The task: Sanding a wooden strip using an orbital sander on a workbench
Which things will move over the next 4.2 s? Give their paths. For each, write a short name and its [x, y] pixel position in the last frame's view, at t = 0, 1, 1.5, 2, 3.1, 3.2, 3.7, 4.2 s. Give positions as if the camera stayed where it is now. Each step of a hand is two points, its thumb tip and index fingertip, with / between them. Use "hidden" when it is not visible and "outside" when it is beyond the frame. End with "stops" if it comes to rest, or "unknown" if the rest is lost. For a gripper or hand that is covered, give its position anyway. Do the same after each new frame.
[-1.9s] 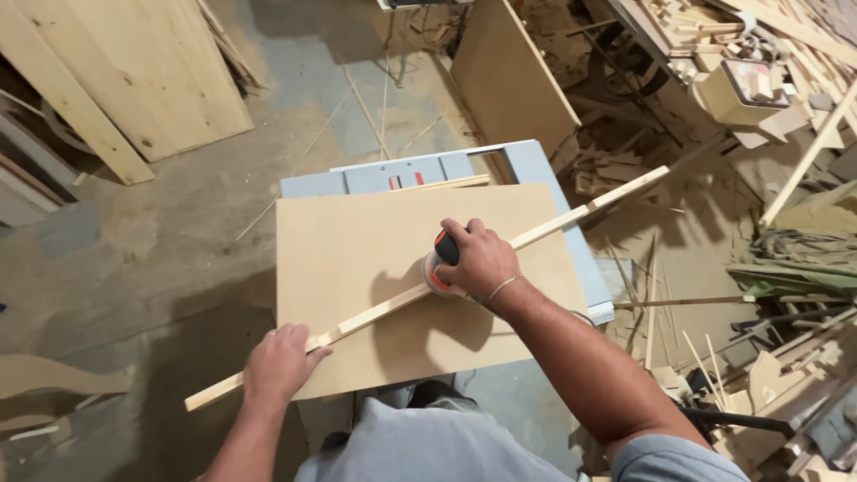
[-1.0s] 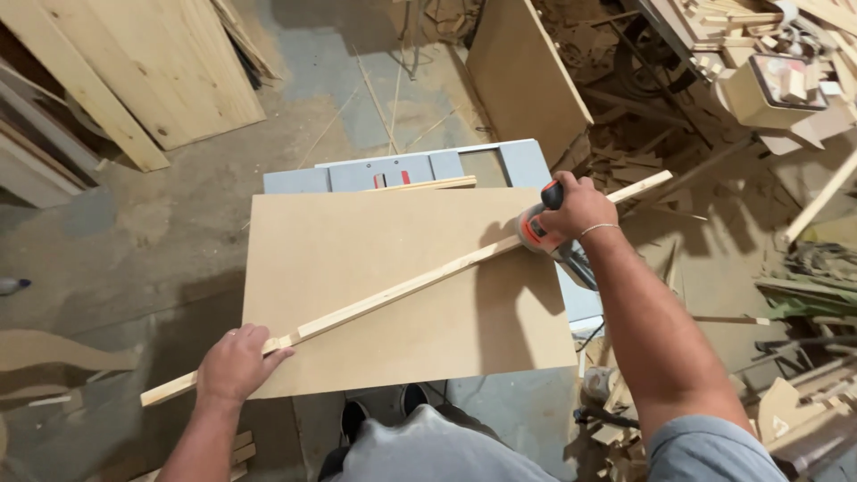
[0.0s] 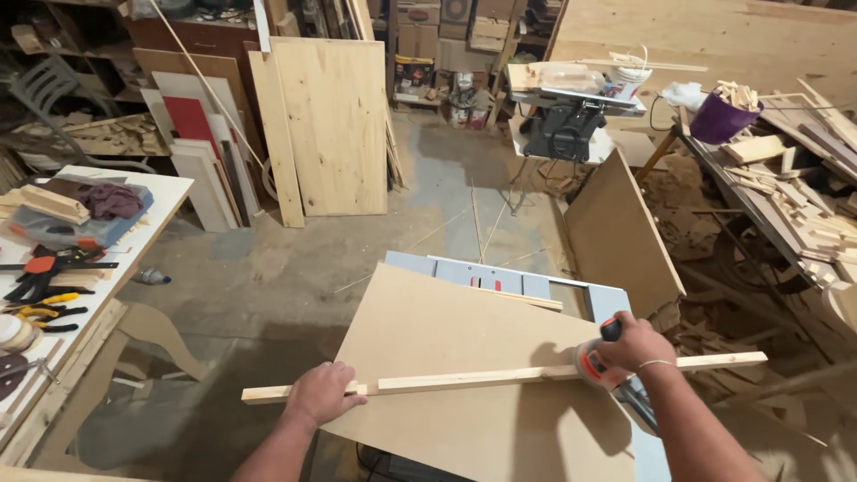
orange and black orbital sander: [604, 355] [595, 353] [577, 353] [605, 349] [597, 345] [608, 347] [637, 353] [639, 352]
long notched wooden strip: [503, 376] [500, 376] [492, 376] [478, 381] [475, 383] stops
left hand: [365, 399]/[344, 387] [363, 401]/[341, 390] [360, 405]/[338, 390] [358, 406]/[335, 394] [354, 412]/[327, 397] stops
right hand: [609, 351]/[615, 327] [591, 345]/[604, 328] [576, 349]/[586, 331] [598, 342]/[615, 322] [601, 341]/[611, 315] [610, 339]/[620, 314] [646, 345]/[651, 327] [642, 342]/[655, 325]

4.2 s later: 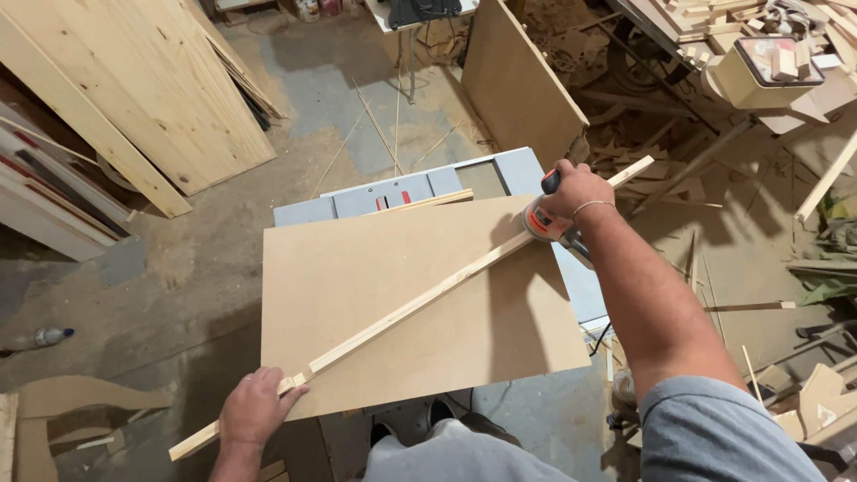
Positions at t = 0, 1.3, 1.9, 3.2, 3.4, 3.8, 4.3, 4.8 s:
orange and black orbital sander: [548, 212] [554, 215] [553, 215] [465, 273] [506, 251] [532, 226] [464, 257] [398, 287]
long notched wooden strip: [415, 305] [416, 307] [418, 309] [417, 309] [418, 308] [418, 304] [458, 275] [468, 260]
left hand: [305, 389]/[274, 392] [305, 391]/[271, 394] [306, 392]/[273, 393] [305, 391]/[272, 393] [306, 391]/[274, 391] [307, 390]/[276, 390] [355, 353]/[332, 350] [363, 328]/[359, 326]
right hand: [548, 201]/[556, 178] [552, 204]/[563, 180] [552, 203]/[562, 182] [461, 282]/[467, 235] [501, 254]/[512, 210] [535, 221]/[542, 184] [456, 256]/[466, 216] [392, 293]/[396, 246]

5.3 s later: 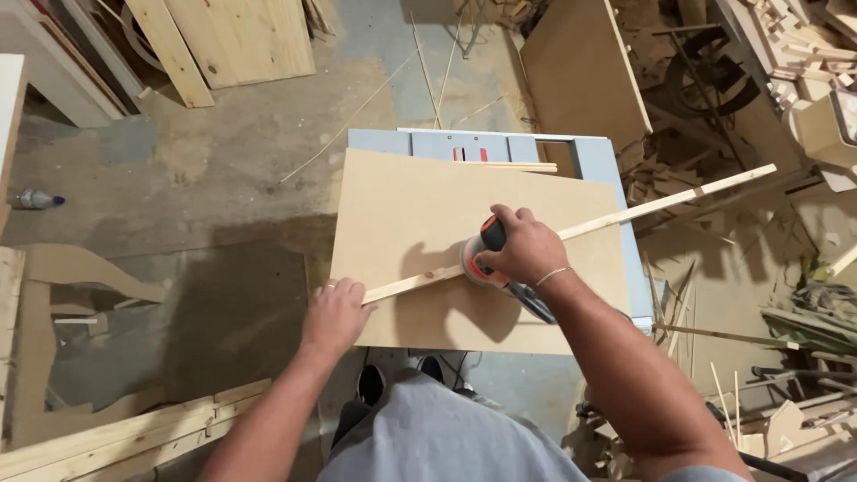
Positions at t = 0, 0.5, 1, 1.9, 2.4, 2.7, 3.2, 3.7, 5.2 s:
orange and black orbital sander: [487, 250] [450, 273] [437, 269] [422, 275] [425, 281] [436, 281] [433, 276] [429, 272] [526, 240]
long notched wooden strip: [542, 241] [539, 240] [535, 244] [542, 245] [536, 239] [537, 239] [533, 230] [534, 230] [488, 252]
left hand: [376, 309]/[357, 302] [374, 293]/[371, 294] [372, 287]/[372, 290] [372, 291]/[373, 294] [375, 296]/[377, 298] [381, 302]/[381, 301] [375, 292]/[375, 295] [392, 309]/[375, 299] [315, 318]/[295, 306]
right hand: [485, 259]/[496, 211] [445, 286]/[454, 234] [434, 280]/[442, 229] [417, 286]/[427, 235] [417, 295]/[429, 243] [432, 291]/[439, 240] [428, 290]/[441, 242] [424, 286]/[439, 239] [522, 240]/[544, 202]

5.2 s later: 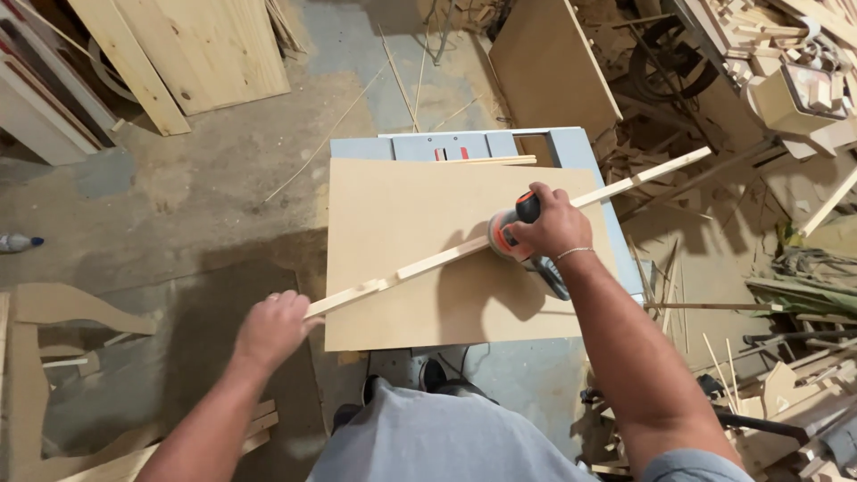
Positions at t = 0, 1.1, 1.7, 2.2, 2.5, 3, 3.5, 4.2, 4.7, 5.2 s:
orange and black orbital sander: [518, 228] [447, 251] [593, 204] [637, 202] [597, 203] [465, 238] [387, 277] [484, 223] [570, 188] [613, 183]
long notched wooden strip: [482, 244] [459, 260] [464, 262] [468, 263] [470, 260] [481, 244] [478, 241] [461, 250] stops
left hand: [320, 326]/[298, 315] [283, 311]/[292, 319] [284, 304]/[295, 318] [285, 306]/[295, 316] [307, 325]/[287, 322] [326, 304]/[296, 333] [325, 325]/[294, 335] [327, 325]/[296, 341] [326, 321]/[296, 334] [318, 325]/[290, 337]
right hand: [514, 228]/[531, 189] [440, 258]/[451, 223] [586, 201]/[605, 168] [641, 190]/[652, 173] [597, 201]/[611, 173] [457, 251]/[465, 202] [384, 300]/[374, 247] [476, 233]/[491, 193] [570, 190]/[582, 157] [610, 181]/[630, 151]

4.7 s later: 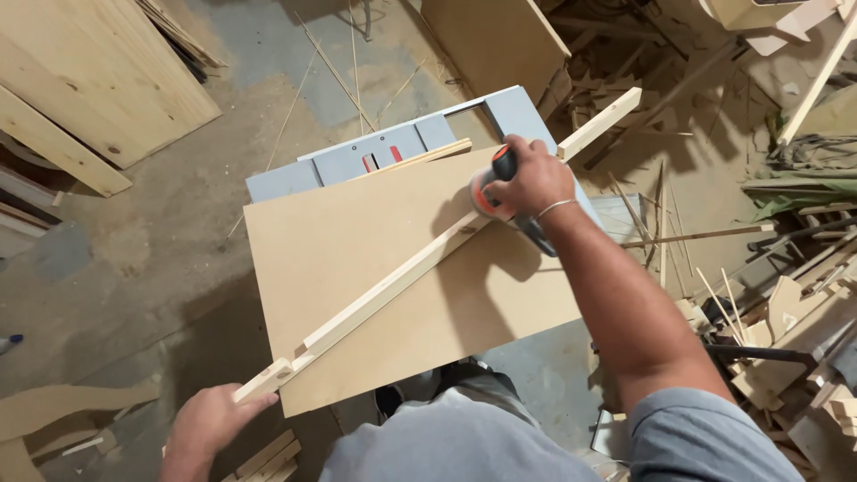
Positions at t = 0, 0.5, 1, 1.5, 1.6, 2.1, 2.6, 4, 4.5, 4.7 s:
orange and black orbital sander: [499, 185] [548, 163] [529, 182] [438, 260] [420, 277] [454, 258] [569, 202] [559, 182] [594, 163] [572, 173]
long notched wooden strip: [414, 268] [414, 268] [409, 273] [368, 304] [353, 312] [371, 307] [354, 316] [346, 306] stops
left hand: [274, 397]/[248, 416] [267, 403]/[244, 420] [255, 406]/[223, 426] [195, 437]/[169, 457] [158, 438]/[134, 439] [397, 304]/[385, 284] [396, 310]/[377, 303] [447, 269]/[423, 262] stops
right hand: [499, 189]/[505, 146] [544, 163]/[561, 121] [531, 184]/[540, 138] [434, 276]/[437, 221] [417, 294]/[415, 239] [454, 273]/[451, 223] [572, 214]/[575, 163] [554, 194]/[556, 145] [593, 162]/[601, 124] [569, 175]/[576, 133]

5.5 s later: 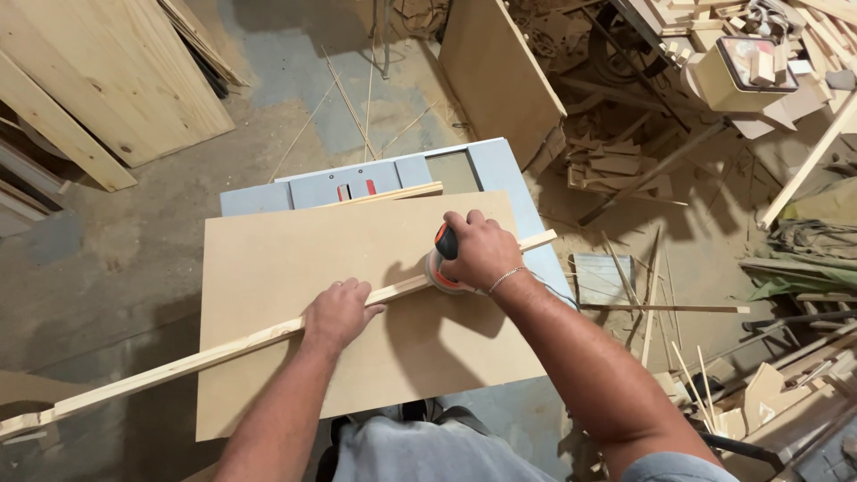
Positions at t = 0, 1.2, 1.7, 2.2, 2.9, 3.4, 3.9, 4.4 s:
orange and black orbital sander: [447, 258] [549, 227] [546, 221] [546, 215] [540, 217] [509, 229] [461, 253] [491, 243]
right hand: [447, 267]/[450, 222] [550, 221]/[562, 189] [546, 213]/[558, 182] [545, 208]/[558, 176] [539, 228]/[541, 179] [512, 244]/[504, 193] [464, 263]/[449, 221] [494, 256]/[484, 208]

